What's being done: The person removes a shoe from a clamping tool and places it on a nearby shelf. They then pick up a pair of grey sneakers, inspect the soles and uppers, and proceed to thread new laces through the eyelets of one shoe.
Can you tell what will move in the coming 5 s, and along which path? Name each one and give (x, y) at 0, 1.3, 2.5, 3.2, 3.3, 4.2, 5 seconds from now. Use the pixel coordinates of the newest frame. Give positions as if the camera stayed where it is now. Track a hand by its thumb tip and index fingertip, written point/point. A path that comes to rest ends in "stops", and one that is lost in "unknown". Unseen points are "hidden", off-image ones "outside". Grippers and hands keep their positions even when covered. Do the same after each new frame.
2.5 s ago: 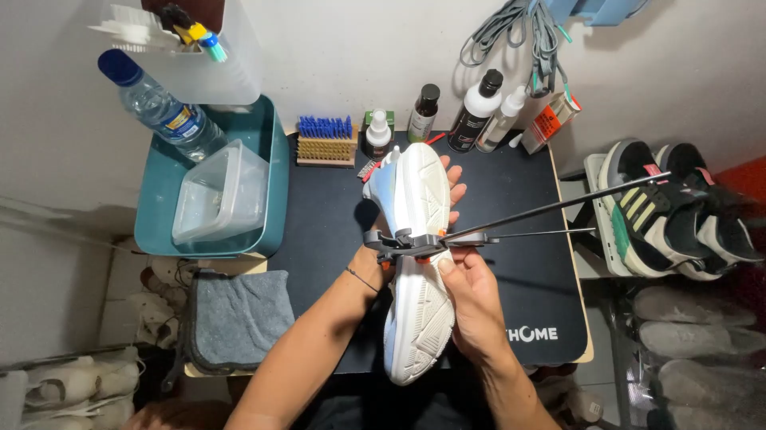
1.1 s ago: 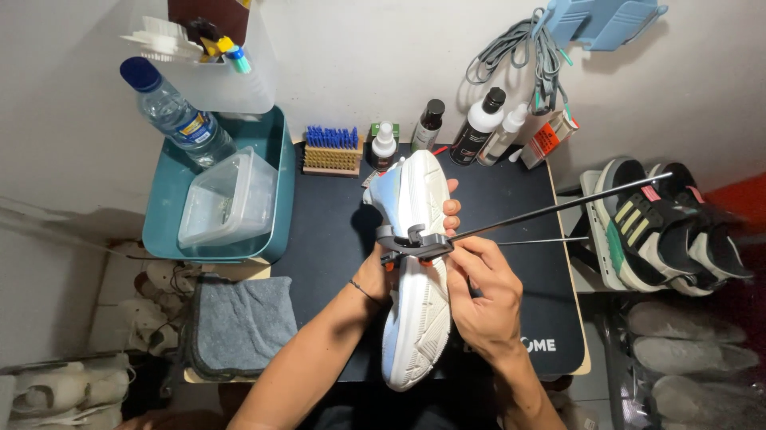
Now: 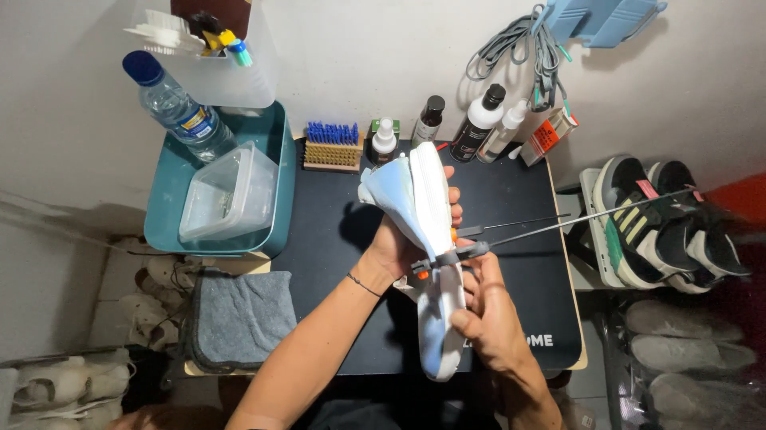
white and blue sneaker with clamps attached: (427, 257) (445, 254) (436, 255) (441, 255) stops
left hand: (424, 183)/(451, 171) (365, 236)/(399, 210) (390, 236)/(382, 249) (388, 238)/(383, 261) (388, 240)/(385, 261) (398, 253)/(401, 234) (415, 266)/(402, 235)
right hand: (450, 312)/(450, 244) (476, 327)/(483, 229) (480, 306)/(485, 215) (478, 305)/(493, 215) (477, 305)/(492, 215) (479, 260)/(487, 231) (507, 244)/(506, 230)

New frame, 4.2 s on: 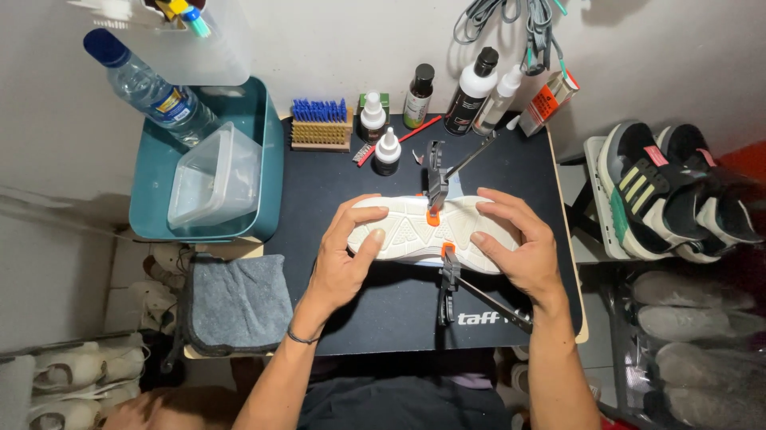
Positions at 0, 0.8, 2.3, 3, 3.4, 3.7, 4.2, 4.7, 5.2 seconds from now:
white and blue sneaker with clamps attached: (429, 232) (432, 231) (416, 224) (412, 219) (418, 225) (413, 229) (410, 230) stops
left hand: (381, 233)/(385, 214) (400, 246)/(386, 215) (390, 234)/(376, 204) (388, 226)/(376, 197) (390, 231)/(378, 201) (391, 242)/(377, 212) (392, 245)/(378, 212) stops
right hand: (469, 238)/(476, 207) (497, 220)/(497, 205) (462, 261)/(443, 237) (439, 269)/(445, 228) (458, 257)/(447, 230) (447, 227)/(444, 211) (437, 215)/(439, 208) (435, 217)/(433, 207) (434, 216)/(427, 209)

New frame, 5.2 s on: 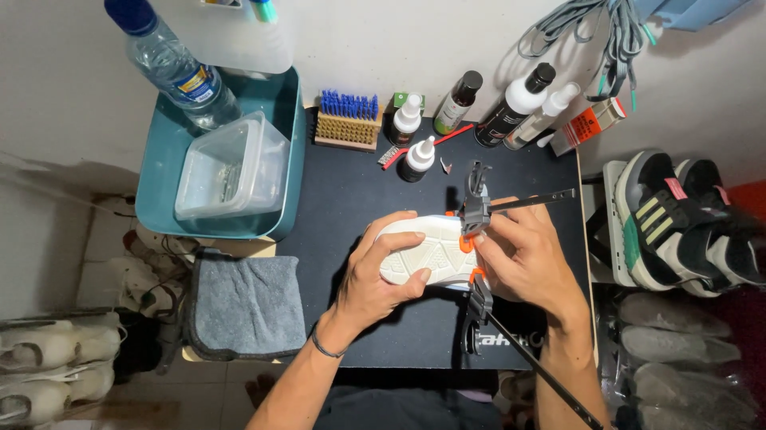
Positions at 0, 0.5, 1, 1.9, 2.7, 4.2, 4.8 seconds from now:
white and blue sneaker with clamps attached: (445, 253) (446, 252) (450, 250) (461, 245) (472, 246) (479, 254) (488, 260)
left hand: (430, 272)/(421, 236) (432, 270)/(421, 235) (435, 266)/(423, 230) (442, 270)/(426, 220) (446, 285)/(432, 221) (450, 289)/(434, 233) (450, 297)/(423, 229)
right hand: (476, 238)/(469, 230) (475, 238)/(474, 232) (477, 237)/(475, 233) (495, 248)/(497, 226) (513, 269)/(506, 252) (564, 260)/(553, 233) (656, 305)/(586, 231)

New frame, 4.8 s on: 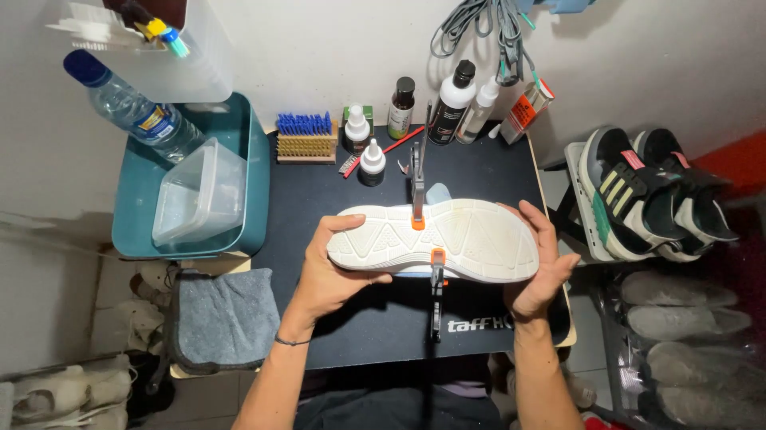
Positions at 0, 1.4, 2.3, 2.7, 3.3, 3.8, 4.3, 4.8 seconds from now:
white and blue sneaker with clamps attached: (431, 240) (431, 238) (431, 244) (432, 253) (435, 241) (440, 236) (486, 223) (548, 212)
left hand: (400, 279)/(367, 219) (400, 279)/(368, 221) (391, 263)/(362, 220) (397, 278)/(355, 213) (395, 261)/(373, 224) (400, 256)/(384, 218) (439, 249)/(426, 214) (508, 240)/(480, 210)
right hand: (583, 258)/(522, 203) (523, 227)/(516, 206) (520, 227)/(517, 207) (522, 226)/(517, 205) (522, 222)/(525, 197) (530, 216)/(527, 197) (591, 227)/(586, 220) (688, 210)/(701, 202)

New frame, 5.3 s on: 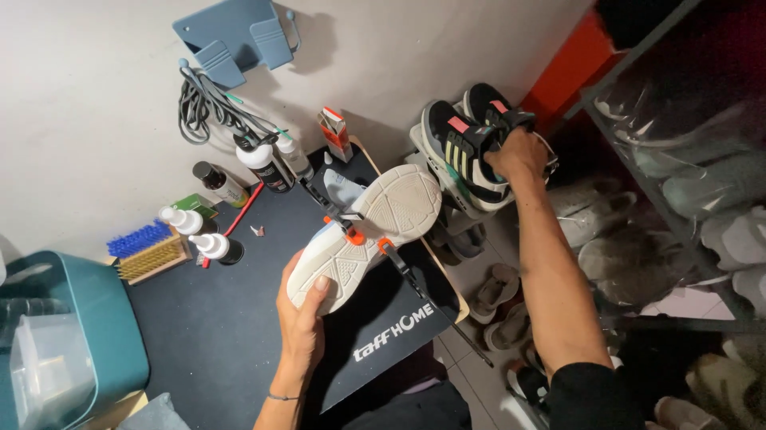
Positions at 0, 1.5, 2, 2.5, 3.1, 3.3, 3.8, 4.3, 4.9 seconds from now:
white and blue sneaker with clamps attached: (364, 234) (238, 281) (246, 264) (331, 215) (401, 183) (426, 186) (481, 142) (489, 146) (487, 149)
grey striped sneaker: (462, 153) (341, 323) (304, 347) (310, 305) stops
grey striped sneaker: (507, 125) (361, 256) (354, 281) (362, 269) stops
left hand: (325, 280)/(312, 250) (139, 399)/(133, 357) (132, 381)/(144, 337) (229, 319)/(232, 281) (379, 267)/(317, 225) (430, 274)/(346, 216) (415, 271)/(384, 202) (298, 258)/(300, 243) (292, 260)/(298, 252)
right hand: (487, 156)/(509, 147) (358, 303)/(371, 289) (322, 341)/(350, 326) (421, 260)/(425, 259) (407, 243)/(402, 211) (401, 226)/(411, 207) (466, 173)/(471, 163) (492, 168)/(491, 152) (500, 161)/(498, 141)

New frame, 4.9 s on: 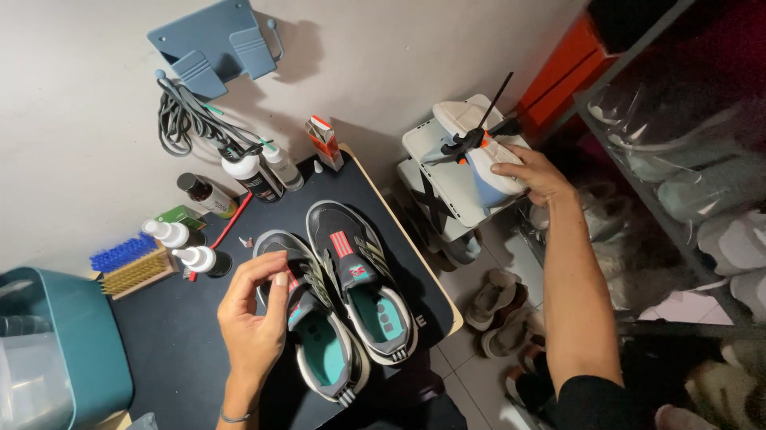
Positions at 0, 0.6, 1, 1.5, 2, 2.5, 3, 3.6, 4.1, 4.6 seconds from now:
grey striped sneaker: (314, 320) (314, 320) (314, 320) (314, 320) (295, 317) (293, 321) (244, 377) (251, 363) stops
grey striped sneaker: (361, 282) (361, 282) (361, 282) (361, 282) (347, 290) (352, 289) (303, 336) (313, 327) stops
small pale scrap: (247, 242) (247, 242) (247, 242) (247, 242) (247, 242) (247, 242) (247, 242) (247, 242) (274, 220) (300, 198)
left hand: (280, 275)/(286, 267) (271, 274)/(278, 263) (269, 279)/(275, 269) (265, 297)/(275, 293) (311, 347)/(253, 306) (279, 370)/(245, 316) outside/(179, 382) (140, 384)/(121, 350) (179, 276)/(174, 277) (176, 281)/(167, 284)
right hand: (494, 169)/(492, 148) (498, 161)/(503, 146) (480, 166)/(511, 141) (453, 176)/(448, 158) (356, 289)/(350, 243) (373, 300)/(346, 255) (310, 354)/(280, 306) (234, 252)/(226, 244) (235, 250)/(240, 242) (296, 206)/(293, 197)

